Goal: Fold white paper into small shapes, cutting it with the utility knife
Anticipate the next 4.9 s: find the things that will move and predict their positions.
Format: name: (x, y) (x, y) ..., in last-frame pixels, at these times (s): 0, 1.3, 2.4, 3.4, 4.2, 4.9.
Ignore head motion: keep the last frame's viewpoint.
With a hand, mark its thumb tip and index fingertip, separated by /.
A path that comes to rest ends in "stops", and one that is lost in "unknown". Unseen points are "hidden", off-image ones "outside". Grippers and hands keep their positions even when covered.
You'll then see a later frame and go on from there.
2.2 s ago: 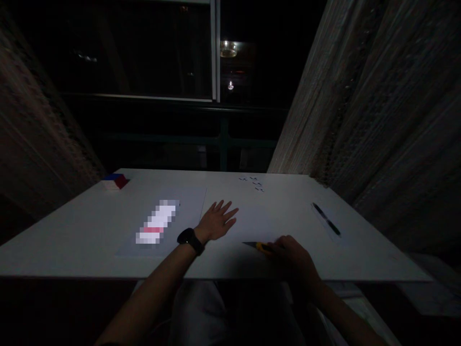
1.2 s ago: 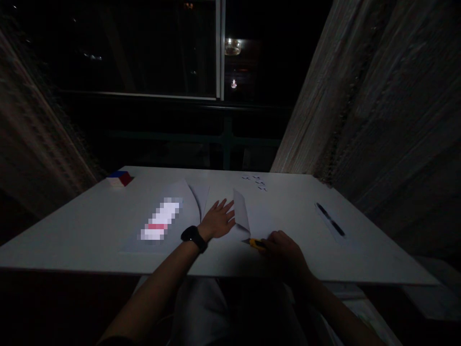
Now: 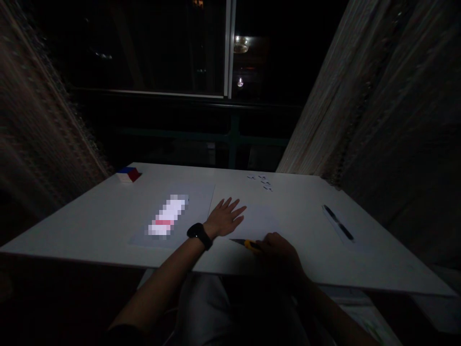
yellow utility knife: (254, 246) (253, 248) (256, 246) (345, 219) (348, 229) (348, 229)
right hand: (258, 248)/(260, 250) (256, 248)/(257, 250) (268, 249)/(265, 245) (341, 218)/(349, 226) (276, 202)/(276, 200) unknown

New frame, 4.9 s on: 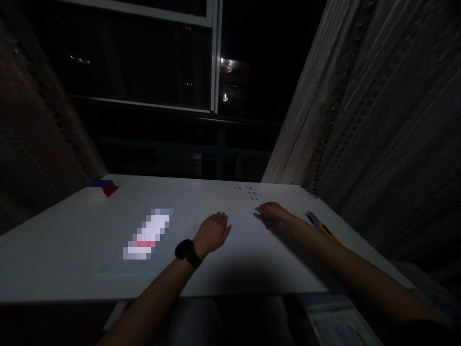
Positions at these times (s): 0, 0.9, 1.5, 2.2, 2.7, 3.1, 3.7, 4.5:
white paper sheet: (243, 229) (229, 206) (206, 200) (186, 215) (171, 227) (177, 235) hidden hidden
white paper sheet: hidden (217, 226) (217, 226) (217, 226) (217, 226) (217, 226) (236, 220) (265, 200)
left hand: (231, 228)/(229, 219) (213, 206)/(213, 211) (175, 206)/(163, 201) (161, 225)/(148, 219) (165, 222)/(151, 219) (171, 220)/(160, 212) (219, 216)/(209, 205) (217, 191)/(221, 197)

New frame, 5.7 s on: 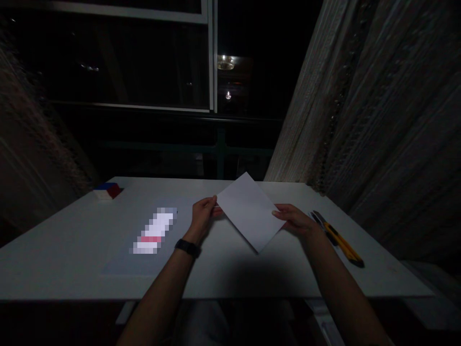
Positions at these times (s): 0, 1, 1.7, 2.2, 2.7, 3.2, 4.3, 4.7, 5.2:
white paper sheet: (251, 211) (223, 256) (252, 211) (257, 241) (249, 225) (260, 226) stops
left hand: (218, 197)/(219, 201) (239, 223)/(235, 227) (223, 200)/(228, 206) (240, 219)/(239, 222) (229, 206)/(222, 214) (231, 211)/(229, 218) (234, 218)/(229, 223) (234, 217)/(232, 220) (233, 219)/(235, 215)
right hand: (274, 215)/(265, 211) (246, 223)/(239, 215) (274, 206)/(279, 207) (256, 221)/(258, 223) (261, 217)/(253, 211) (270, 225)/(264, 223) (271, 227)/(265, 225) (272, 225)/(265, 222) (271, 224)/(259, 215)

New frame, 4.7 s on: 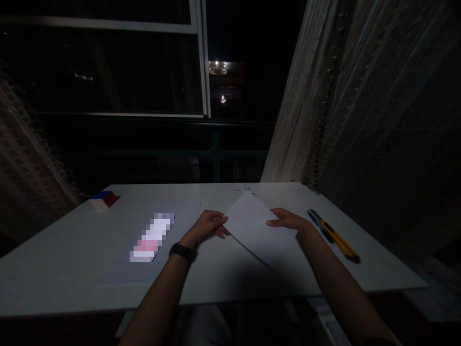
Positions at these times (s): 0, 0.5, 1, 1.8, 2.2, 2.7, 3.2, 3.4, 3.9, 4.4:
white paper sheet: (258, 228) (257, 227) (255, 232) (233, 226) (237, 229) (237, 228) (238, 225) (238, 225) (233, 214) (229, 212)
left hand: (230, 220)/(229, 222) (229, 222)/(232, 217) (223, 209)/(225, 203) (229, 211)/(226, 216) (233, 217)/(230, 216) (231, 215)/(233, 208) (232, 214)/(234, 207) (231, 213)/(231, 205) (224, 207)/(221, 200) (220, 205)/(217, 198)
right hand: (269, 225)/(262, 222) (267, 224)/(256, 216) (265, 225)/(255, 217) (243, 221)/(241, 201) (233, 206)/(239, 195) (242, 201)/(243, 200) (249, 200)/(245, 204) (245, 199)/(245, 201) (226, 192)/(232, 183) (221, 188)/(226, 180)

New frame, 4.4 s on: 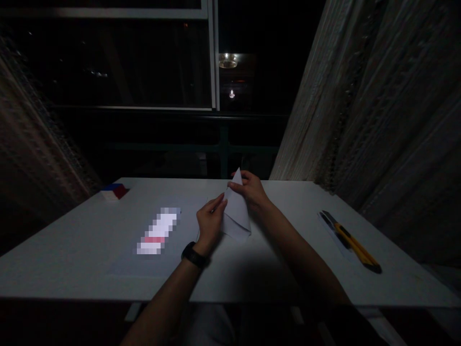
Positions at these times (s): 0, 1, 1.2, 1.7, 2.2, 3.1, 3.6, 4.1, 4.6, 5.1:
white paper sheet: (236, 210) (238, 211) (238, 210) (242, 207) (246, 203) (247, 209) (247, 211) (249, 212) (250, 215) (248, 211)
left hand: (227, 202)/(224, 194) (226, 202)/(224, 195) (226, 202)/(224, 194) (229, 201)/(227, 193) (240, 185)/(241, 178) (238, 196)/(237, 188) stops
right hand: (228, 184)/(234, 176) (227, 182)/(233, 174) (227, 181)/(233, 173) (230, 177)/(235, 168) (239, 168)/(248, 160) (237, 173)/(240, 176) (238, 178)/(244, 182) (237, 176)/(244, 181) (238, 173)/(246, 179) (241, 174)/(245, 178)

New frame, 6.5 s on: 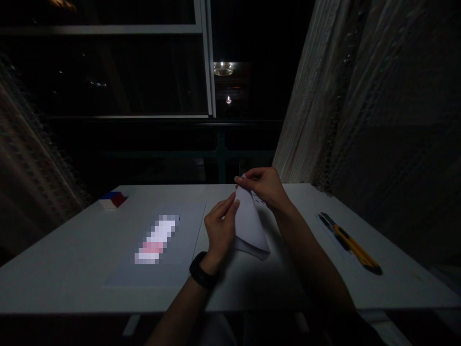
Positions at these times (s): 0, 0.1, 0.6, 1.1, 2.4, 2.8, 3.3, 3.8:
right hand: (234, 180)/(240, 182) (234, 179)/(240, 183) (236, 178)/(242, 181) (237, 176)/(244, 181) (240, 171)/(244, 179) (240, 172)/(242, 180) (237, 177)/(240, 181) (238, 183)/(239, 189)

